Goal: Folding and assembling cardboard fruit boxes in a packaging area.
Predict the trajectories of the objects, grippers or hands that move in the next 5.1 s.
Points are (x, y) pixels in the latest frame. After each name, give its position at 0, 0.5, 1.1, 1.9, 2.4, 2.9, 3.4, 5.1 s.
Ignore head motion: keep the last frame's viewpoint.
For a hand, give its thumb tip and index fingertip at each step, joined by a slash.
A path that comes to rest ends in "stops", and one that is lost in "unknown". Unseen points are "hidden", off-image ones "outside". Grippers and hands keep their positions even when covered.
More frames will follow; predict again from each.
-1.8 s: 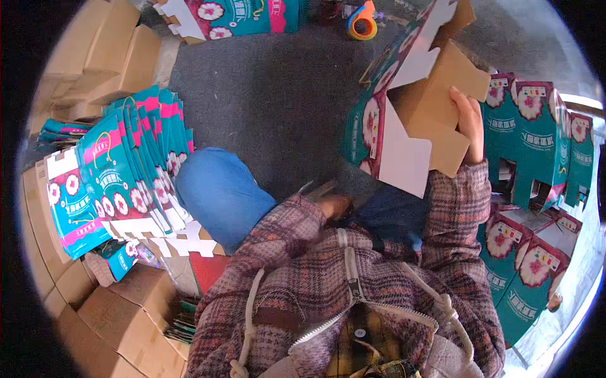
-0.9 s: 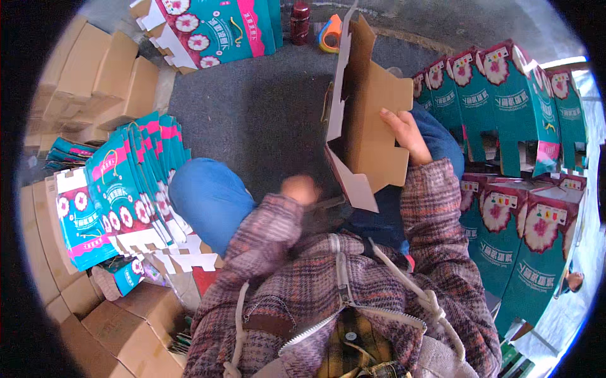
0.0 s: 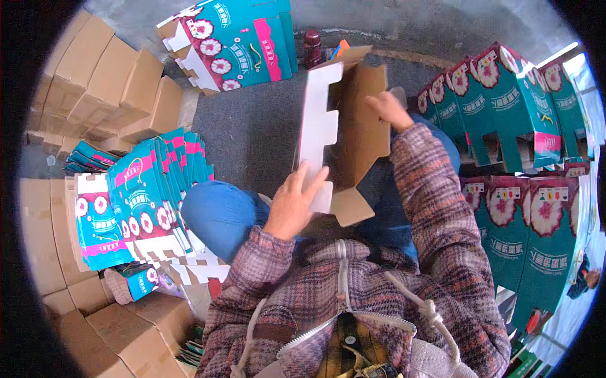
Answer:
teal and pink cardboard fruit box: (345, 137) (339, 142) (338, 135) (319, 146) (289, 127) (292, 129) (290, 131) (328, 161)
left hand: (314, 197)/(327, 165) (332, 198)/(333, 163) (329, 203)/(321, 176) (289, 198)/(296, 183) (275, 162)/(256, 143) (287, 165)/(272, 148) (215, 142)/(223, 142) (280, 153)/(271, 154)
right hand: (370, 94)/(375, 104) (366, 115)/(369, 116) (365, 122)/(359, 116) (393, 93)/(380, 93) (341, 133)/(336, 99) (331, 134)/(323, 116) (352, 85)/(355, 76) (366, 125)/(377, 136)

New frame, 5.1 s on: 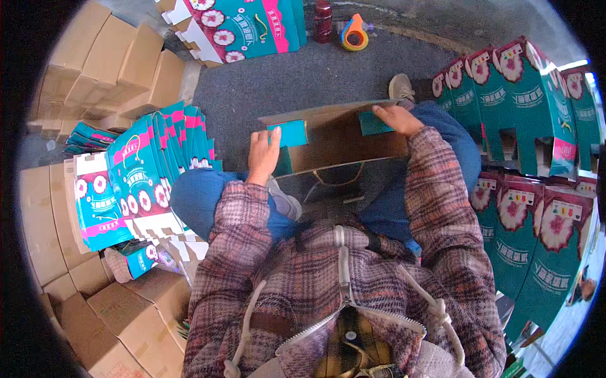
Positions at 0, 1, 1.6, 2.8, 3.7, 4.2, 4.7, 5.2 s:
teal and pink cardboard fruit box: (331, 142) (337, 137) (335, 135) (335, 132) (336, 130) (333, 114) (561, 73) (586, 97)
left hand: (281, 132)/(271, 132) (289, 134)/(281, 124) (283, 128)/(283, 123) (286, 127)/(277, 126) (271, 126)/(279, 135) (282, 135)/(279, 129) (444, 42)/(435, 14) (518, 45)/(514, 9)
right hand: (373, 105)/(385, 118) (370, 123)/(388, 122) (393, 89)/(395, 94) (380, 130)/(387, 106) (378, 127)/(398, 106) (375, 113)/(390, 104) (560, 127)/(579, 139) (562, 141)/(568, 167)

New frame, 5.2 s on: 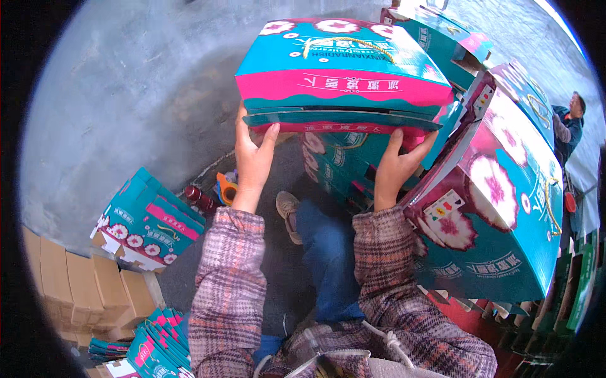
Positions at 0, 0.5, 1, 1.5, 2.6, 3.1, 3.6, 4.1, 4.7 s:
teal and pink cardboard fruit box: (341, 80) (395, 78) (395, 78) (375, 67) (362, 138) stops
stack of assembled teal fruit boxes: (488, 203) (488, 203) (488, 203) (488, 203) (488, 203) (488, 203) (470, 226) (476, 229) (479, 224)
left hand: (277, 122)/(246, 97) (368, 131)/(338, 98) (370, 156)/(366, 116) (368, 145)/(354, 103) (257, 308)/(250, 289) (255, 324)/(247, 310) (259, 324)/(252, 312) (266, 327)/(259, 315) (274, 336)/(267, 325)
right hand: (400, 127)/(436, 130) (391, 131)/(422, 121) (383, 128)/(429, 126) (401, 126)/(433, 117) (324, 235)/(326, 213) (372, 257)/(368, 255) (387, 249)/(384, 243) (407, 241)/(402, 238) (422, 234)/(412, 236)

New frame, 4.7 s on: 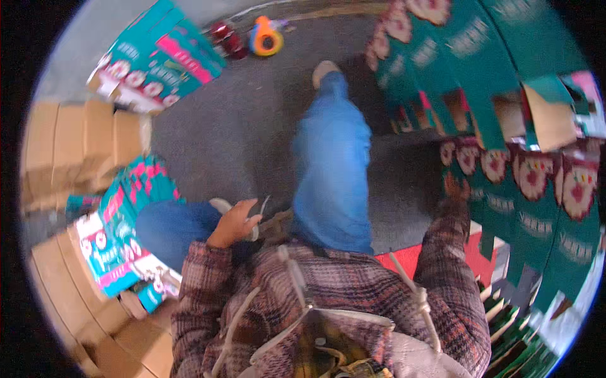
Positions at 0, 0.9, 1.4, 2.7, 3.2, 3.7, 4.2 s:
teal and pink cardboard fruit box: (121, 227) (121, 227) (116, 245) (135, 153) (196, 145) (205, 139) (210, 140)
stack of assembled teal fruit boxes: (521, 203) (462, 289) stops
left hand: (257, 215)/(253, 198) (148, 236)/(150, 230) (149, 242)/(157, 229) (119, 170)/(118, 160) (185, 184)/(163, 137) (199, 153)/(186, 128) (212, 204)/(207, 168)
right hand: (463, 174)/(451, 170) (292, 96)/(286, 80) (245, 107)/(242, 101) (165, 100)/(181, 83) (185, 101)/(203, 108) (225, 84)/(235, 96) (252, 57)/(265, 69)

